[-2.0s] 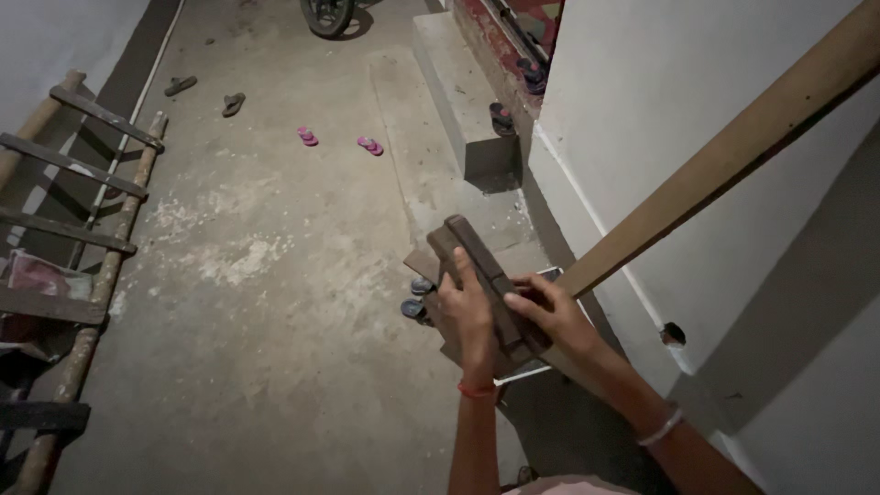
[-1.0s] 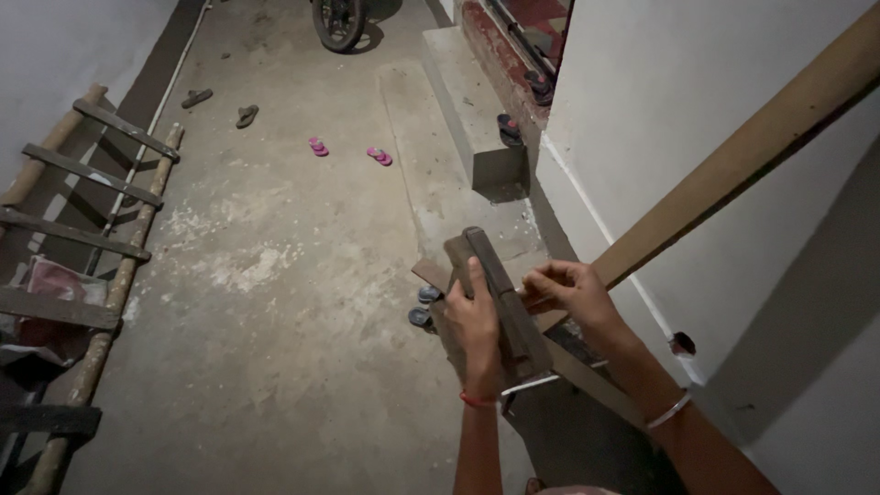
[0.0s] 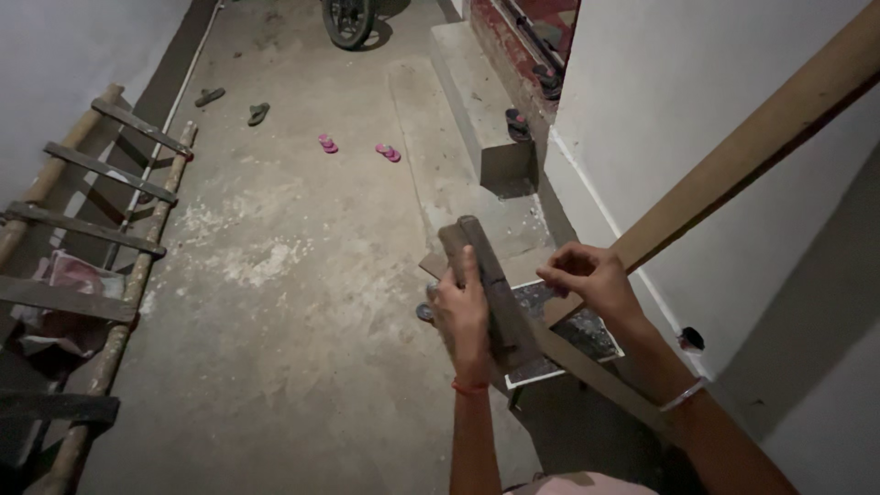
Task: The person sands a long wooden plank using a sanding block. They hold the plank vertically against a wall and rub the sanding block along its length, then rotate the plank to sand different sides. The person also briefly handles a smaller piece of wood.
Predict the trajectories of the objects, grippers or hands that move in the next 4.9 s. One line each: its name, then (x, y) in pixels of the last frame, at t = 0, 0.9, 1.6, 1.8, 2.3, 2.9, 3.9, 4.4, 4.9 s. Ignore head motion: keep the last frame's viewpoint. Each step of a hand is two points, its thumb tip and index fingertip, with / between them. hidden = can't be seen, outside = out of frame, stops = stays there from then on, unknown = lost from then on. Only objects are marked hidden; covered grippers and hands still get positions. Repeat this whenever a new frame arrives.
low reddish-brown wooden stool: (492, 297) (472, 292) (477, 296) (489, 297) (523, 320) (505, 317) (551, 296) (561, 281) (622, 267)
left hand: (467, 249)/(473, 272) (445, 246)/(466, 274) (441, 252)/(467, 269) (456, 252)/(484, 264) (510, 266)/(526, 286) (475, 266)/(485, 300) (436, 285)/(462, 269) (444, 272)/(472, 260) (608, 178)/(638, 192)
right hand: (543, 273)/(548, 275) (492, 234)/(499, 233) (527, 304)/(493, 301) (514, 278)/(488, 266) (530, 240)/(498, 233) (537, 302)/(518, 316) (662, 297)/(651, 281) (674, 289)/(652, 271) (647, 348)/(649, 324)

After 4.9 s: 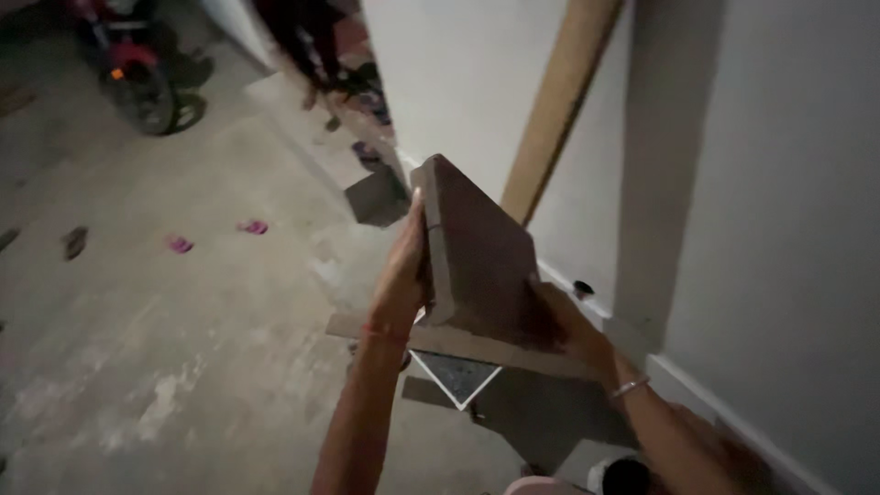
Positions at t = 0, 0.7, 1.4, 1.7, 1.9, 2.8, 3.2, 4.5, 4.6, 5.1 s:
low reddish-brown wooden stool: (478, 256) (614, 276) (638, 308) (627, 304) (632, 305) (668, 336) (675, 345) (664, 345) stops
left hand: (415, 196)/(451, 192) (626, 219)/(618, 257) (707, 220)/(701, 250) (725, 250)/(691, 261) (703, 281)/(702, 277) (777, 276)/(694, 304) (764, 297)/(725, 311) (623, 336)/(654, 299) (622, 337)/(654, 294) (594, 324)/(592, 271)
right hand: (536, 309)/(531, 285) (669, 236)/(666, 214) (732, 248)/(721, 237) (702, 286)/(702, 268) (702, 274)/(687, 273) (697, 338)/(701, 331) (690, 374)/(717, 354) (668, 373)/(694, 344) (666, 372)/(692, 340) (672, 346)/(700, 330)

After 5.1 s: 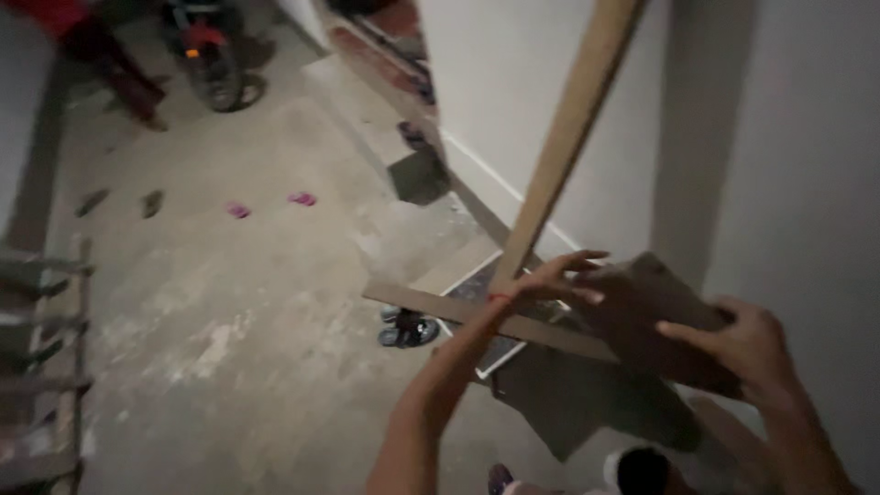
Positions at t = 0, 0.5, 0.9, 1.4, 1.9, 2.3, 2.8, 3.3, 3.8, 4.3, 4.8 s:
low reddish-brown wooden stool: (657, 325) (631, 294) (611, 292) (607, 280) (639, 263) (657, 255) (718, 283) (712, 302) (721, 331) (711, 367) (817, 446)
left hand: (594, 304)/(602, 256) (550, 284)/(571, 301) (578, 278)/(590, 270) (505, 271)/(538, 256) (510, 253)/(550, 227) (541, 251)/(583, 243) (595, 234)/(626, 250) (681, 211)/(660, 231) (729, 241)/(716, 243) (701, 277)/(674, 263) (556, 329)/(523, 330)
right hand: (666, 330)/(700, 320) (648, 296)/(679, 290) (652, 316)/(675, 314) (667, 310)/(686, 290) (719, 275)/(733, 255) (674, 263)/(708, 209) (738, 250)/(779, 202) (731, 246)/(773, 201) (718, 322)/(764, 286) (716, 356)/(779, 345) (808, 441)/outside

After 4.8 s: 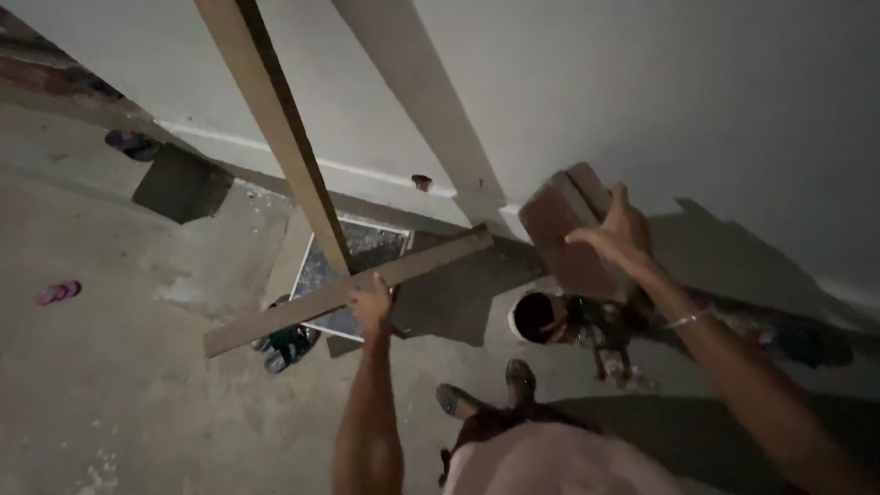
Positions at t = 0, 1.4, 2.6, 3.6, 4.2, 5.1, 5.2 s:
low reddish-brown wooden stool: (577, 237) (473, 267) (482, 290) (480, 291) (481, 309) stops
left hand: (378, 270)/(355, 290) (423, 294)/(433, 285) (458, 297)/(461, 293) (454, 295)/(458, 296) (460, 320)/(454, 305) (391, 303)/(379, 269) (389, 303)/(378, 268)
right hand: (571, 238)/(612, 194) (515, 250)/(508, 244) (506, 271)/(507, 265) (504, 274)/(510, 267) (495, 306)/(489, 280) (477, 257)/(457, 232) (479, 256)/(457, 231)

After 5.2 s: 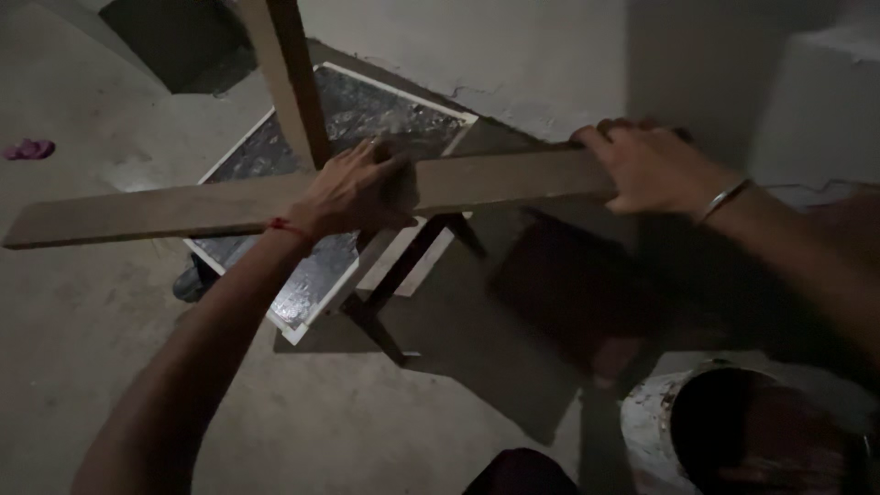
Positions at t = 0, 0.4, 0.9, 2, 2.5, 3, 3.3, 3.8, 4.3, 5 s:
shorter flat wooden plank: (351, 193) (387, 181) (405, 29) outside hidden hidden hidden hidden hidden hidden
left hand: (407, 231)/(409, 159) (395, 205)/(401, 148) (388, 68)/outside outside outside outside unknown
right hand: (613, 202)/(588, 134) (629, 191)/(597, 106) outside unknown

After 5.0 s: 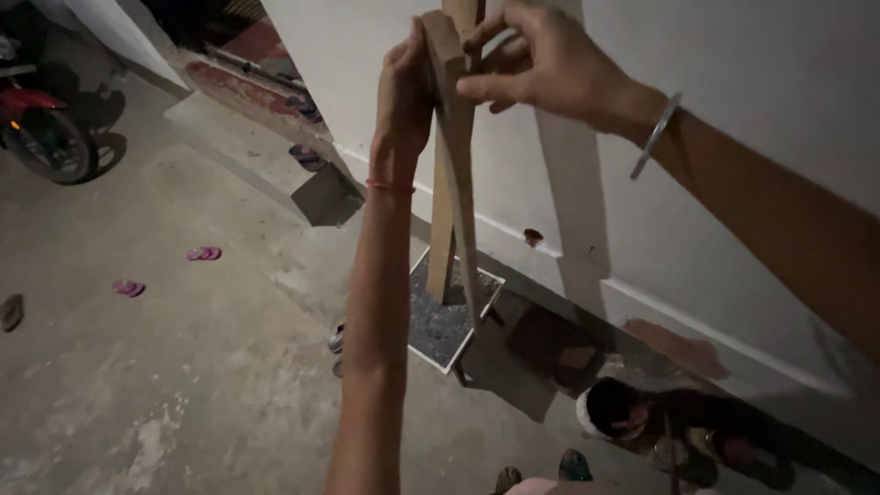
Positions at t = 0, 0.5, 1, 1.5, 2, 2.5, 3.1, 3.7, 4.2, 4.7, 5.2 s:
shorter flat wooden plank: (459, 179) (482, 187) (489, 188) (492, 188) (491, 186) (515, 167) (512, 186) (514, 189) (507, 176) (518, 177) (521, 175)
left hand: (412, 28)/(451, 33) (452, 38)/(485, 56) (463, 23)/(494, 50) (470, 20)/(500, 47) (480, 20)/(503, 19) (471, 106)/(500, 91) (539, 176)/(535, 141) (525, 200)/(538, 173) (524, 191)/(533, 158) (538, 182)/(545, 154) (542, 175)/(548, 154)
right hand: (467, 89)/(471, 43) (509, 109)/(482, 29) (520, 117)/(485, 11) (508, 121)/outside (491, 119)/outside (502, 110)/outside (502, 108)/outside (588, 96)/(587, 32) (542, 67)/(534, 26) (560, 12)/(540, 17) (576, 24)/(557, 40)

